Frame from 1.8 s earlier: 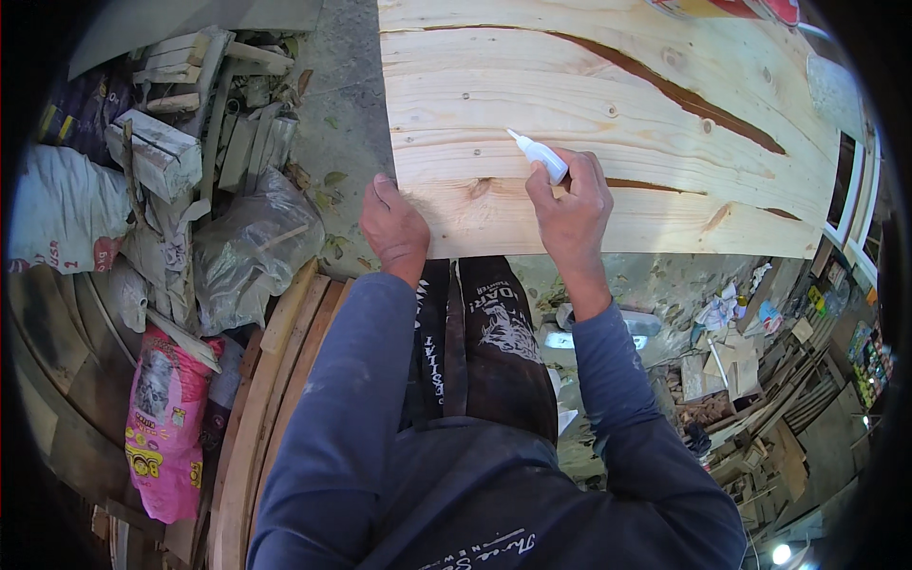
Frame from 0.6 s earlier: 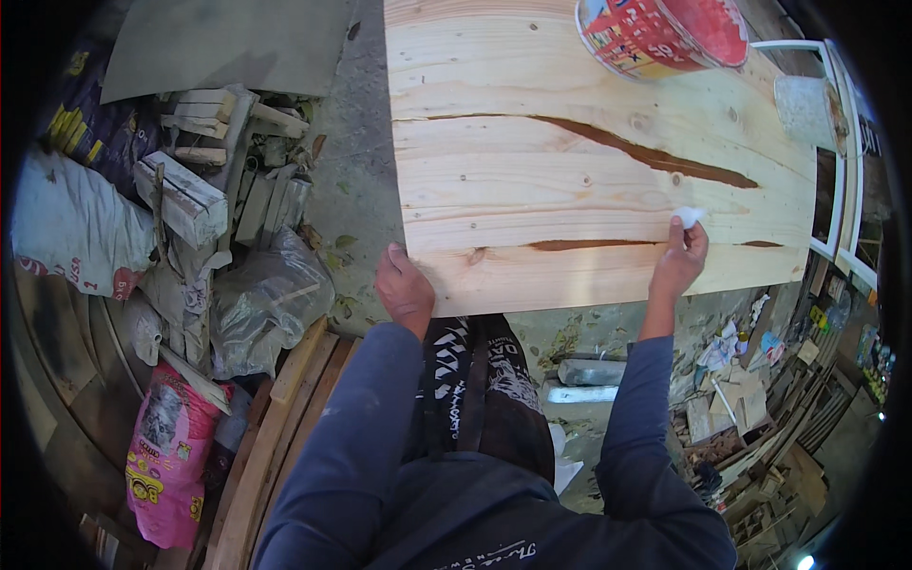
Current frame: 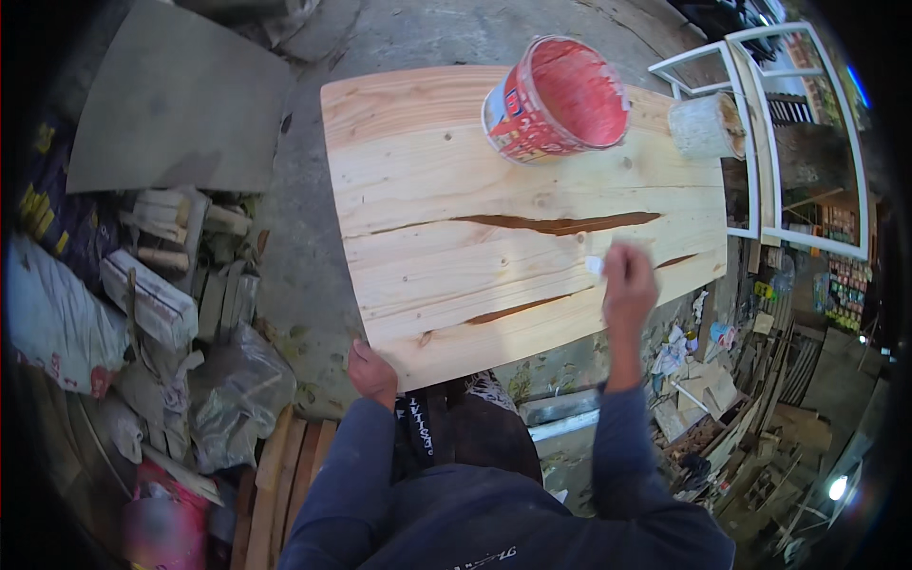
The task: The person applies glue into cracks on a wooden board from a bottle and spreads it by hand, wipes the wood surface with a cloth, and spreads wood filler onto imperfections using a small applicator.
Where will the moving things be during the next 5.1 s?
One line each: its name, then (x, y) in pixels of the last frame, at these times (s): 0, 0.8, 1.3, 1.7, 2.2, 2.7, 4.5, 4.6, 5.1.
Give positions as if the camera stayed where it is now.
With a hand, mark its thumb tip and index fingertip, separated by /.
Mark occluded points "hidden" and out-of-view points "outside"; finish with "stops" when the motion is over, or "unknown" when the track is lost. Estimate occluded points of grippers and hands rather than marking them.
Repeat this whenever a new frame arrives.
red and yellow paint bucket: (556, 103) (618, 122) (599, 120) (592, 93) (573, 93) stops
right hand: (616, 244)/(620, 241) (616, 158)/(613, 153) (581, 150)/(578, 149) (550, 81)/(547, 90) (474, 162)/(483, 180) (422, 241)/(441, 197) (358, 250)/(368, 189) (352, 256)/(360, 196) (386, 287)/(383, 232)

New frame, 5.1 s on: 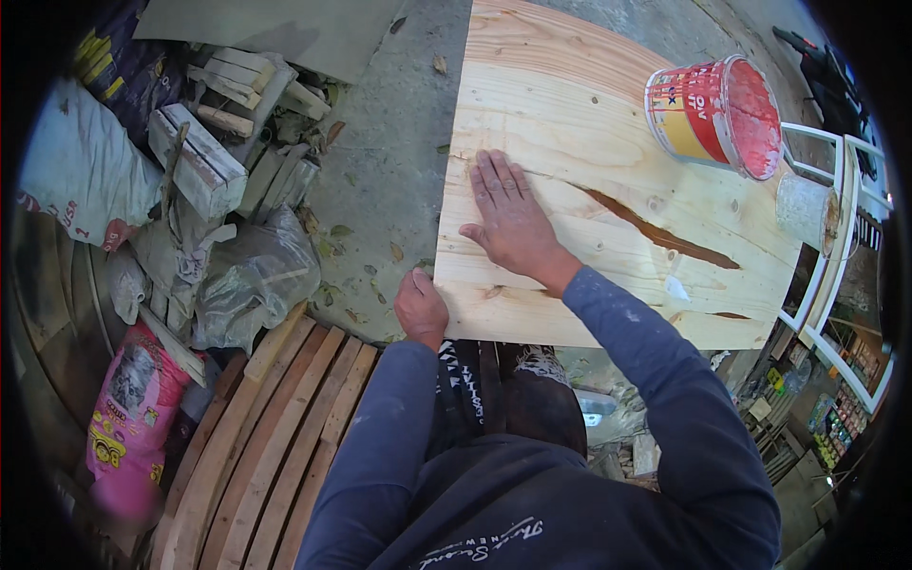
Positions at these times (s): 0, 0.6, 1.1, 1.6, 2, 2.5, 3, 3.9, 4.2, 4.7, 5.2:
right hand: (467, 226)/(483, 167) (471, 241)/(448, 182) (478, 236)/(446, 181) (502, 243)/(482, 187) (498, 220)/(510, 157) (517, 203)/(546, 145) (517, 191)/(563, 143) (547, 206)/(594, 163) (554, 219)/(595, 174) (557, 230)/(592, 185) (548, 234)/(588, 191)

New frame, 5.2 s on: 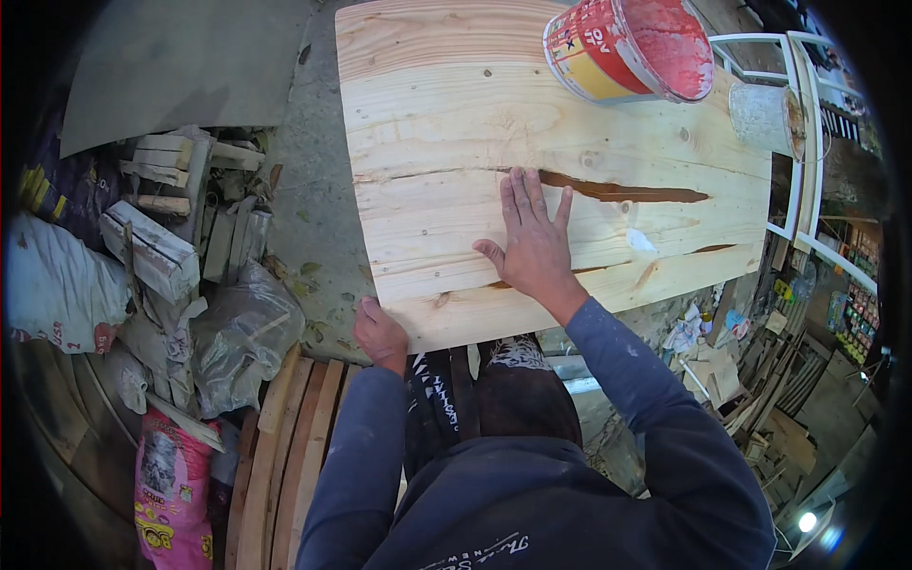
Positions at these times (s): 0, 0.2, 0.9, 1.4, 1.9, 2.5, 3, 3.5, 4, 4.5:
small white glue bottle: (640, 241) (640, 241) (640, 241) (640, 241) (640, 241) (640, 241) (640, 241) (640, 241) (640, 229) (569, 197)
left hand: (364, 297)/(375, 302) (366, 296)/(377, 301) (370, 295)/(381, 301) (371, 296)/(384, 300) (372, 293)/(384, 297) (373, 318)/(387, 319) (434, 416)/(434, 416) (390, 363)/(387, 357) (444, 393)/(435, 380) (463, 368)/(451, 362)
right hand: (479, 227)/(510, 169) (482, 154)/(515, 104) (410, 206)/(439, 135) (368, 270)/(377, 197) (355, 271)/(358, 206) (529, 389)/(567, 360) (552, 374)/(565, 370) (627, 272)/(646, 261) (635, 252)/(643, 248) (564, 239)/(576, 225)

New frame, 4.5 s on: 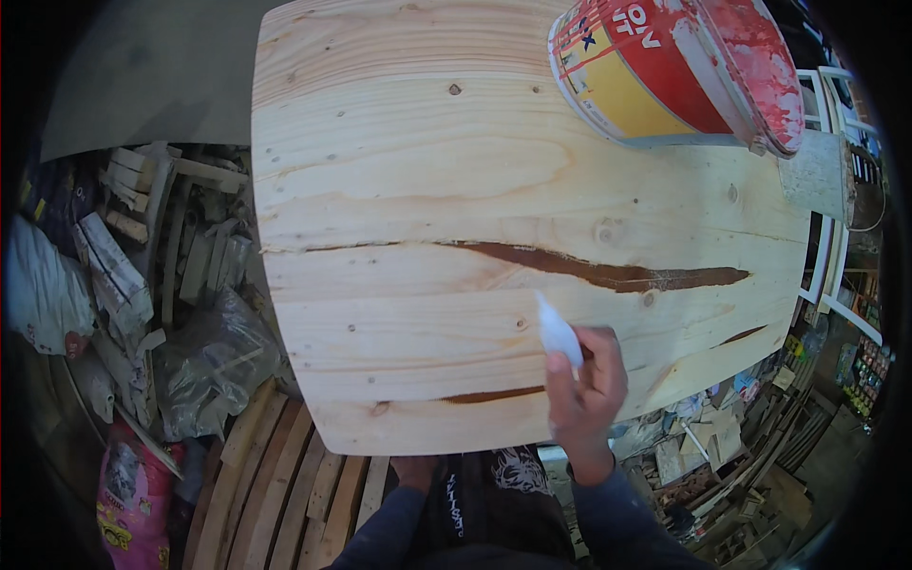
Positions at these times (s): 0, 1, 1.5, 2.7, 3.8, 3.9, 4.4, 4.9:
small white glue bottle: (557, 336) (520, 285) (523, 287) (458, 292) (390, 296) (402, 296) (278, 298) (262, 300)
left hand: (434, 445)/(423, 435) (438, 455)/(423, 431) (439, 447)/(425, 427) (438, 447)/(422, 424) (441, 450)/(421, 425) (445, 450)/(423, 424) (434, 432)/(421, 417) (435, 432)/(421, 416)
right hand: (555, 353)/(575, 332) (539, 299)/(551, 275) (539, 296)/(551, 276) (508, 291)/(519, 269) (477, 289)/(485, 265) (485, 287)/(491, 266) (380, 282)/(379, 257) (376, 283)/(373, 256)

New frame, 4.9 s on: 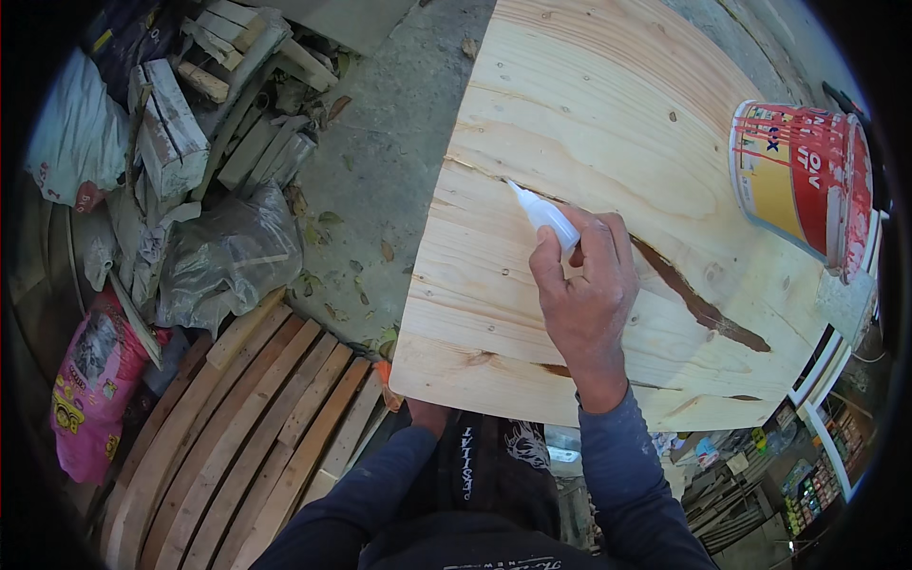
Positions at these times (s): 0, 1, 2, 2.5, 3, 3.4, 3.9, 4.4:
small white glue bottle: (546, 218) (606, 244) (596, 245) (490, 204) (501, 205) (525, 215) (535, 214) (700, 223)
left hand: (452, 392)/(441, 373) (449, 399)/(442, 378) (453, 394)/(442, 372) (456, 387)/(444, 366) (450, 385)/(441, 369) (455, 390)/(446, 367) (446, 396)/(440, 373) (377, 351)/(377, 347)
right hand: (550, 239)/(564, 213) (599, 260)/(615, 244) (591, 260)/(608, 239) (510, 219)/(520, 195) (516, 220)/(526, 195) (533, 233)/(546, 210) (541, 235)/(554, 210) (681, 230)/(687, 220)

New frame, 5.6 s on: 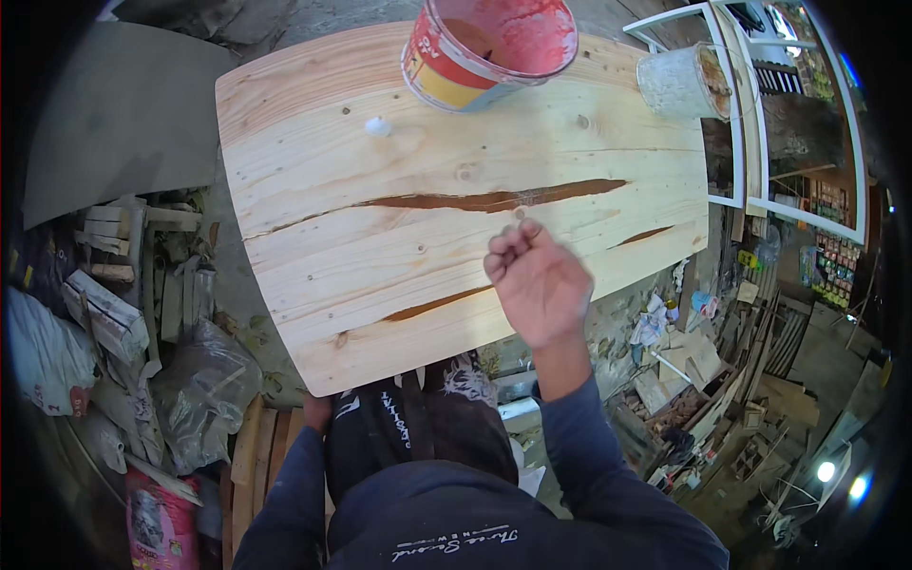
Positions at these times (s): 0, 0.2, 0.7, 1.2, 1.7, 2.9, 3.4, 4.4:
left hand: (329, 385)/(328, 376) (338, 379)/(334, 371) (404, 386)/(398, 385) (590, 284)/(572, 272) (529, 311)/(523, 317) (574, 293)/(577, 297) (634, 346)/(619, 334) (712, 363)/(710, 347)
right hand: (577, 228)/(551, 233) (593, 250)/(553, 222) (592, 327)/(585, 333) (660, 240)/(600, 248) (613, 318)/(552, 290) (615, 379)/(605, 298) (658, 378)/(635, 375) (713, 378)/(700, 367)

